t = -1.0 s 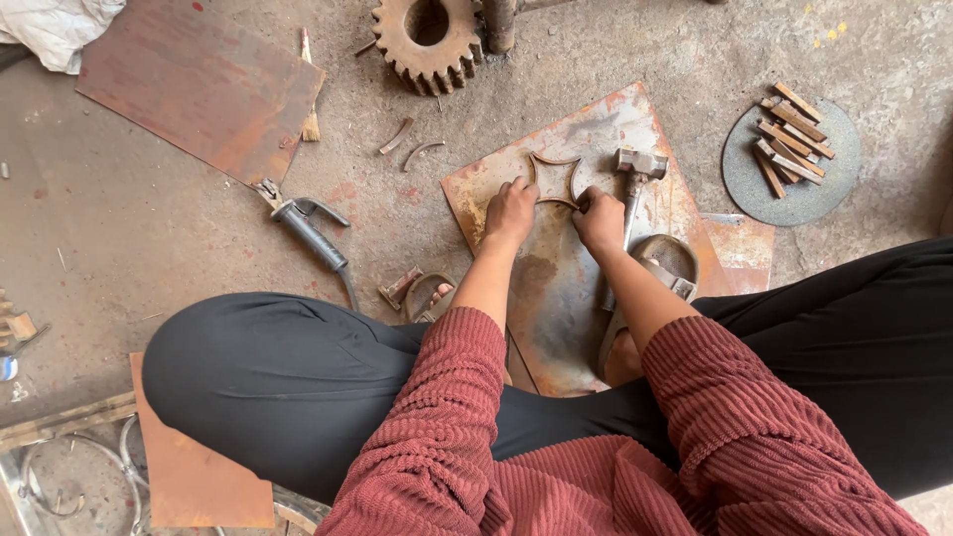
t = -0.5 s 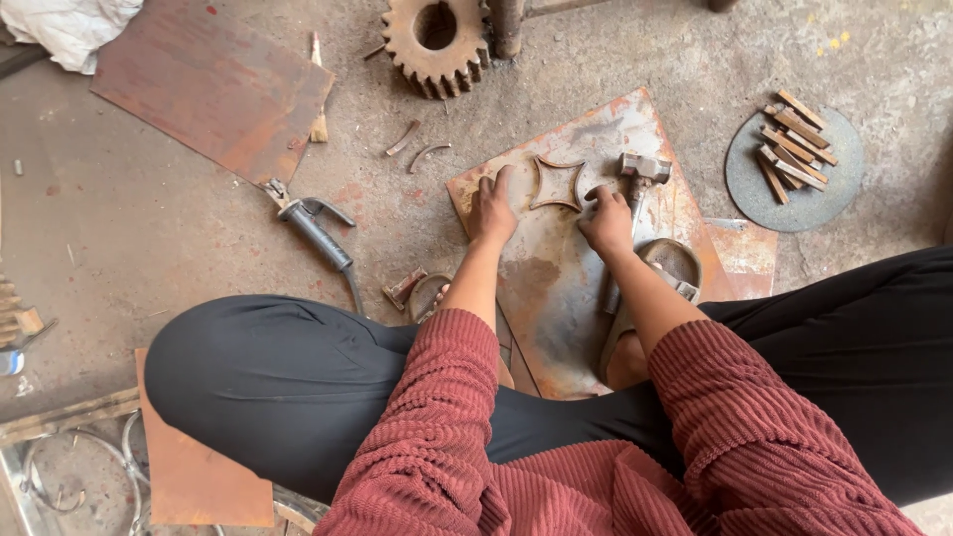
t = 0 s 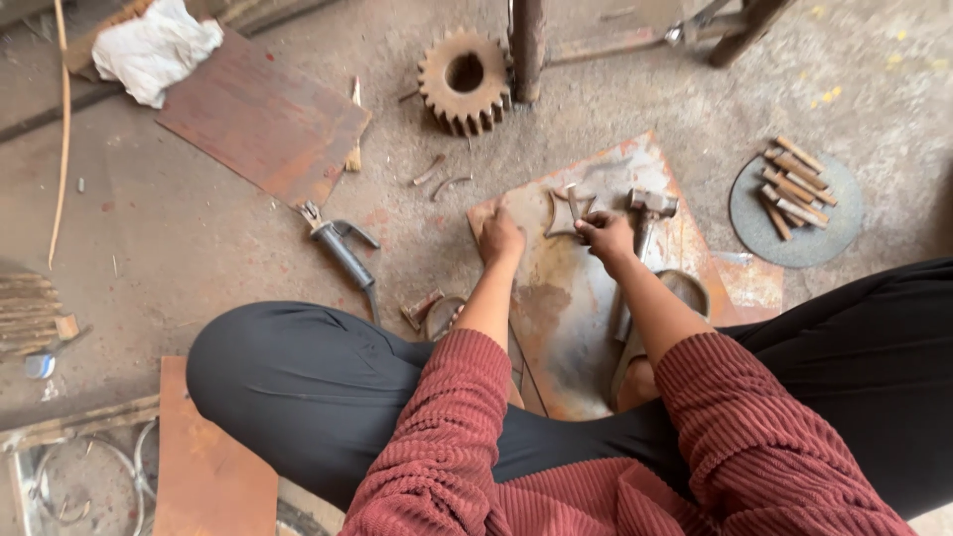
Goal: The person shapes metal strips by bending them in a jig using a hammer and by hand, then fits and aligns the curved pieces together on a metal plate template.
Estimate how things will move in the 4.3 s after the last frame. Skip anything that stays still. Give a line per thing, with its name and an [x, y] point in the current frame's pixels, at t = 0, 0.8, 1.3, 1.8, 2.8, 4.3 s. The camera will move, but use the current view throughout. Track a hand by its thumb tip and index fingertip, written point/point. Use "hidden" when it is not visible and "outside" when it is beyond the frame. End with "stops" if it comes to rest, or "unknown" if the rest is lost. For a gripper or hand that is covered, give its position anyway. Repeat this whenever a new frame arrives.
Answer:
curved metal strip: [573, 207] [574, 140] outside outside outside outside
metal-handled hammer: [642, 243] [639, 281] [639, 261] [647, 254] outside outside
left hand: [525, 226]/[518, 213] [576, 168]/[562, 157] outside outside outside outside
right hand: [576, 226]/[579, 225] [615, 228]/[628, 217] [629, 281]/[661, 234] [620, 261]/[624, 265] unknown

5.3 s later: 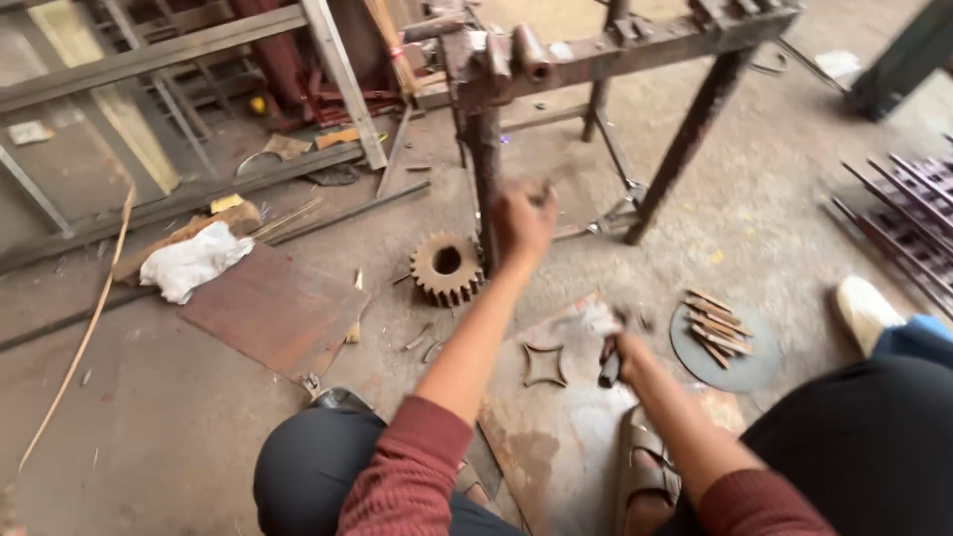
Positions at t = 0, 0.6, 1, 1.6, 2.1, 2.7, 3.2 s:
curved metal strip: [557, 179] [558, 341] [538, 365] [539, 365] stops
metal-handled hammer: [618, 342] [619, 366] stops
left hand: [552, 190]/[545, 184] [538, 339]/[540, 340] [518, 352]/[516, 356] [517, 367]/[522, 364] [514, 369]/[521, 367] [513, 375]/[520, 370] [525, 374]/[529, 371]
right hand: [595, 329]/[604, 329] [584, 371]/[592, 344] [557, 370]/[557, 365] [560, 375]/[561, 367] [561, 378]/[562, 372] [561, 380]/[561, 369] [552, 378]/[552, 363]

